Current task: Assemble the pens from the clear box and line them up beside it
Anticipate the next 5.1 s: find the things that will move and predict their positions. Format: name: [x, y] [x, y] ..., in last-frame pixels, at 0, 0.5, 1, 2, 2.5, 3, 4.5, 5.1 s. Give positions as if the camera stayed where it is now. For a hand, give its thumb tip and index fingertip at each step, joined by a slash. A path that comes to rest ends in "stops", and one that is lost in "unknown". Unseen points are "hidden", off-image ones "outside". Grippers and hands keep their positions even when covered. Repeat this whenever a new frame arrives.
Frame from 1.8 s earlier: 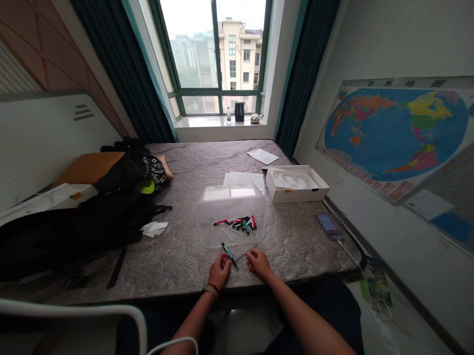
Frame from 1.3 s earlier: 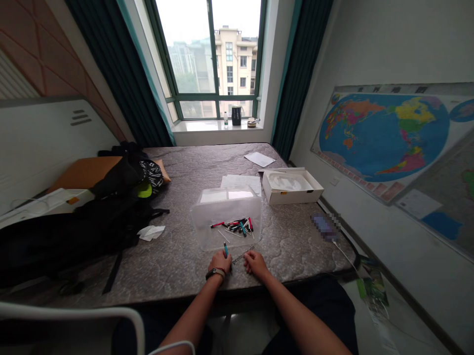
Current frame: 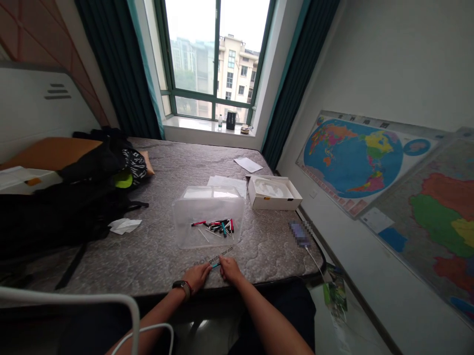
teal pen: [214, 265] [213, 263] [213, 262] [212, 263] [210, 260] [210, 261] [201, 254] [200, 260]
left hand: [211, 267]/[210, 273] [208, 264]/[207, 268] [207, 264]/[206, 267] [207, 266]/[205, 265] [204, 263]/[203, 267] [205, 264]/[205, 263] [211, 257]/[212, 256] [213, 256]/[209, 262]
right hand: [220, 255]/[221, 271] [220, 255]/[221, 270] [221, 253]/[221, 267] [219, 257]/[221, 265] [222, 260]/[227, 263] [218, 251]/[219, 259] [216, 252]/[215, 265] [216, 254]/[216, 266]

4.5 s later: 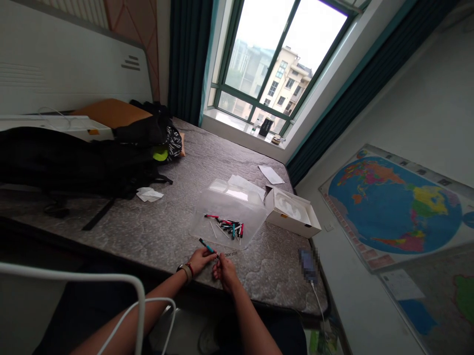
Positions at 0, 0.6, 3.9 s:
left hand: [217, 255]/[217, 254] [219, 255]/[213, 259] [210, 244]/[207, 247]

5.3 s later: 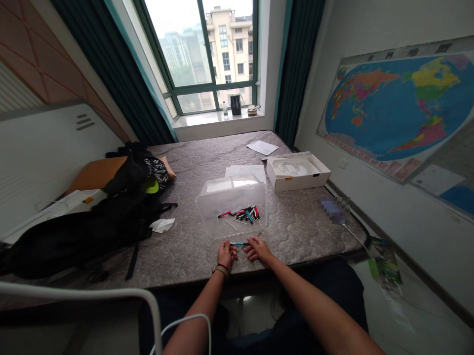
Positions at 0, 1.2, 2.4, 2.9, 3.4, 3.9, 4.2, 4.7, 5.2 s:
teal pen: [238, 244] [237, 243] [229, 242] stops
right hand: [247, 240]/[248, 243] [248, 242]/[251, 242] [253, 240]/[254, 239] [253, 242]/[255, 239] [256, 237]/[257, 238] [250, 244]/[252, 241] [250, 245]/[251, 239] [250, 243]/[251, 243] [250, 244]/[254, 244]

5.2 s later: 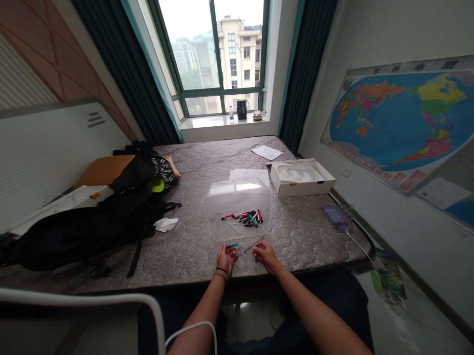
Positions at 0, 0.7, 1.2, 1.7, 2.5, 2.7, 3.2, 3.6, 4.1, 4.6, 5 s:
teal pen: [232, 246] [230, 245] [236, 247] [247, 249] [242, 249] [242, 248] [242, 248] [242, 247] [241, 247] [240, 246] [234, 246]
left hand: [226, 243]/[228, 246] [224, 242]/[227, 245] [228, 242]/[231, 245] [240, 245]/[240, 247] [235, 242]/[233, 245] [234, 242]/[232, 245] [233, 241]/[231, 245] [232, 241]/[231, 244] stops
right hand: [253, 247]/[256, 248] [255, 247]/[257, 248] [252, 252]/[253, 253] [249, 250]/[249, 253] [252, 249]/[247, 249] [248, 254]/[248, 250] [242, 247]/[246, 248] unknown

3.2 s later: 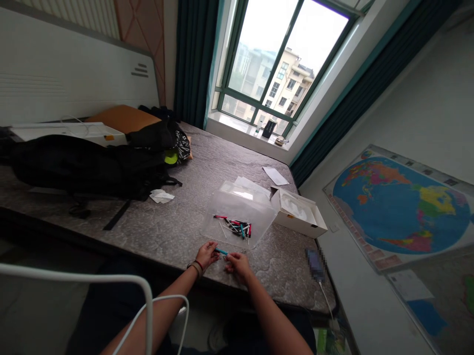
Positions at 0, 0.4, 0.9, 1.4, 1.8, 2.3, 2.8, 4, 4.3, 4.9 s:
teal pen: [221, 252] [221, 252] [221, 251] [220, 250] [215, 247] [213, 221] [215, 219] [211, 219] stops
left hand: [219, 242]/[215, 245] [218, 242]/[215, 244] [218, 242]/[215, 244] [218, 241]/[214, 244] [215, 239]/[215, 242] [215, 222]/[216, 224] [219, 222]/[214, 232] [224, 247]/[224, 249] [230, 241]/[231, 242] [227, 211]/[231, 216]

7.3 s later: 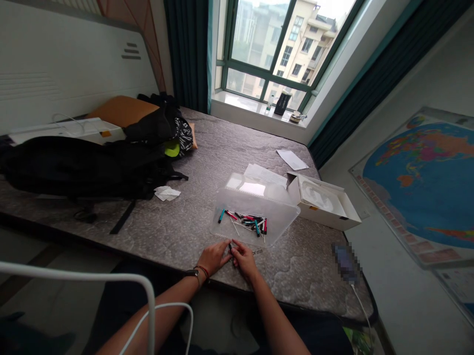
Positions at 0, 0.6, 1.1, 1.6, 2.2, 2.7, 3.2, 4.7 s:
white pen refill: hidden hidden hidden hidden hidden hidden [236, 218] [231, 229]
left hand: [231, 255]/[231, 242] [230, 256]/[231, 244] [228, 251]/[229, 248] [228, 248]/[230, 246] [225, 249]/[226, 247] [223, 249]/[225, 247] [222, 247]/[225, 244] [226, 246]/[228, 244]
right hand: [232, 249]/[231, 240] [232, 250]/[233, 248] [231, 249]/[232, 246] [256, 219]/[255, 218] [242, 220]/[242, 219] [244, 220]/[241, 220] [244, 222]/[241, 221] [229, 239]/[229, 247]

